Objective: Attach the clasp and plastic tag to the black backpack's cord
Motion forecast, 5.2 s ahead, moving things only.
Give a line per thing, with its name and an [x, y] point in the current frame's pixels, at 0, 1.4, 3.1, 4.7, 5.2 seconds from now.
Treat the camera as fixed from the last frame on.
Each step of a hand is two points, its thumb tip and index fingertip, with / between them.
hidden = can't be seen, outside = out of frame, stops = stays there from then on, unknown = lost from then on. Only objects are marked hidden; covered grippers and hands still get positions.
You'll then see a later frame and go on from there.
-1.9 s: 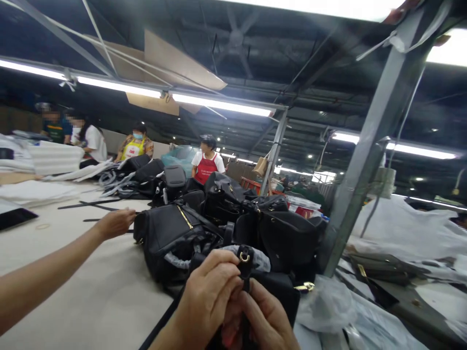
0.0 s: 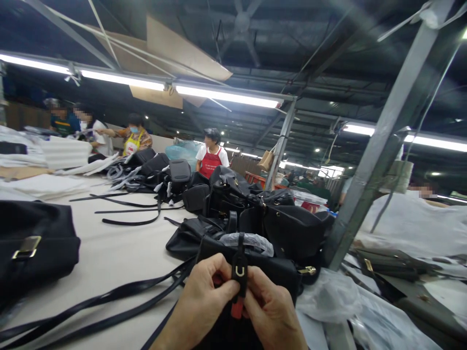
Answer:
black cord tag with gold clasp and red tab: [239, 275] [235, 276] [254, 306] [241, 277] [240, 276]
left hand: [234, 282]/[230, 287] [233, 284]/[226, 292] [252, 253]/[253, 233] [247, 260]/[249, 268] [247, 258]/[249, 270]
right hand: [234, 282]/[229, 280] [233, 295]/[236, 299] unknown

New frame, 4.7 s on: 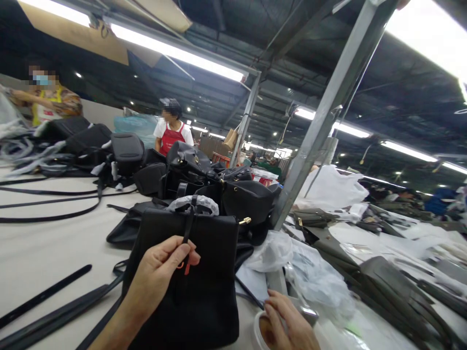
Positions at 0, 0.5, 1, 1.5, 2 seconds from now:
black cord tag with gold clasp and red tab: [183, 262] [182, 261] [180, 261] [176, 264] [165, 303]
translucent white wrapping sheet: [253, 284] [253, 284] [259, 276] [267, 265] [190, 275]
left hand: [191, 243]/[195, 250] [191, 241]/[194, 252] [190, 240]/[194, 252] [186, 240]/[185, 251] [175, 280]/[173, 281]
right hand: [268, 304]/[256, 298] [263, 295]/[256, 297] unknown

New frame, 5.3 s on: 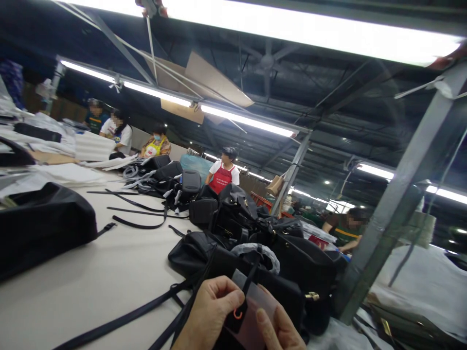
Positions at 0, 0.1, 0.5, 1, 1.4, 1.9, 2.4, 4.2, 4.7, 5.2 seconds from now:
black cord tag with gold clasp and red tab: [238, 313] [239, 314] [241, 311] [241, 311] [248, 315] [247, 313] [246, 319] [269, 336] [267, 329] [259, 332]
translucent white wrapping sheet: [253, 313] [253, 316] [251, 313] [250, 318] [253, 324] [252, 318] [248, 314] [275, 339] [269, 321] [259, 338]
left hand: [246, 293]/[241, 304] [246, 295]/[241, 306] [244, 303]/[230, 292] [240, 309]/[227, 316] [241, 310]/[231, 320] [242, 314]/[234, 321] [239, 326]/[245, 326] [276, 314]/[275, 321] [283, 328]/[272, 315] [271, 323]/[265, 322]

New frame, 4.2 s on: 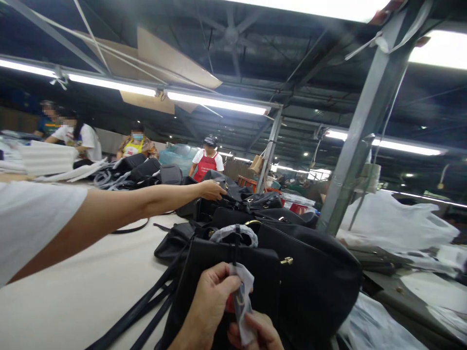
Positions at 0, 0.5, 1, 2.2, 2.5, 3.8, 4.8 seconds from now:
black cord tag with gold clasp and red tab: [238, 300] [236, 295] [229, 299] [224, 292] [221, 294] [229, 289] [228, 285]
translucent white wrapping sheet: [243, 301] [238, 288] [229, 305] [226, 287] [221, 289] [229, 285] [227, 282]
black backpack with gold zipper: [310, 282] [310, 282] [310, 282] [310, 282] [310, 282] [280, 253] [292, 262]
left hand: [243, 280]/[244, 286] [247, 290]/[242, 282] [237, 289]/[235, 289] [227, 290]/[235, 287] [229, 282]/[230, 292] [232, 275]/[228, 284] [232, 271]/[230, 283]

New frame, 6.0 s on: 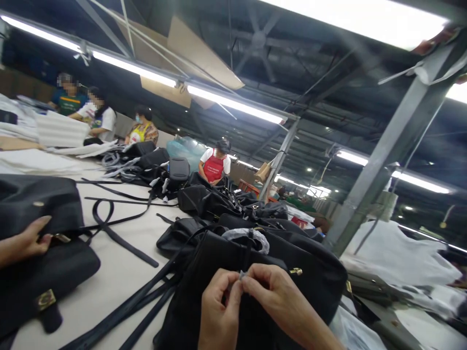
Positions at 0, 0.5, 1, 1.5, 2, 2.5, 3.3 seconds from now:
left hand: [244, 279]/[248, 285] [241, 284]/[241, 275] [245, 277]/[244, 288] [241, 280]/[230, 290] [243, 281]/[237, 283] [244, 283]/[239, 292] [242, 281]/[236, 293]
right hand: [242, 277]/[250, 298] [241, 274]/[252, 295] [243, 275]/[242, 287] [241, 273]/[245, 264] [251, 261]/[243, 250] [241, 273]/[247, 250] [237, 268]/[245, 247]

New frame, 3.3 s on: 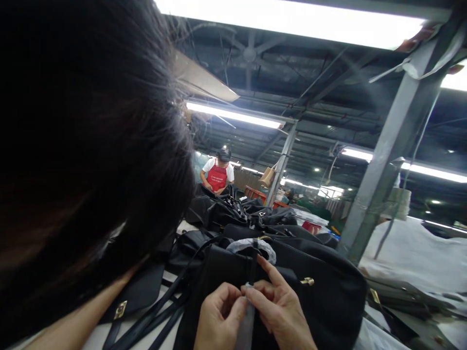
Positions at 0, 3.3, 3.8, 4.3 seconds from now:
black backpack with wrapped handle: [237, 313] outside hidden [239, 325]
black cord tag with gold clasp and red tab: [246, 304] [151, 294] hidden hidden
translucent white wrapping sheet: [247, 301] [151, 294] hidden hidden
right hand: [243, 281]/[252, 258] [233, 244]/[217, 203] unknown

